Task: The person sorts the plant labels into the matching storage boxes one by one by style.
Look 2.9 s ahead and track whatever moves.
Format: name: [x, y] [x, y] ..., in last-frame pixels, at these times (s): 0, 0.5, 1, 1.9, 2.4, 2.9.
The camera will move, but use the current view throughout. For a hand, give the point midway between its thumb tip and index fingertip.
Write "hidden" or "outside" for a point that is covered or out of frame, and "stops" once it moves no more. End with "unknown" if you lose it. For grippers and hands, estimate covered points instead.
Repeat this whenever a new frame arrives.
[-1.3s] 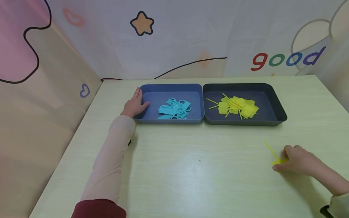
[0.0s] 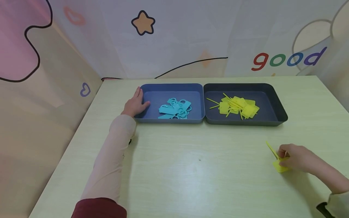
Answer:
yellow plant label: [281, 165] [281, 138] [256, 101] [239, 110] stops
right hand: [275, 157] [277, 131] [255, 99] [241, 109] [242, 110] [244, 107]

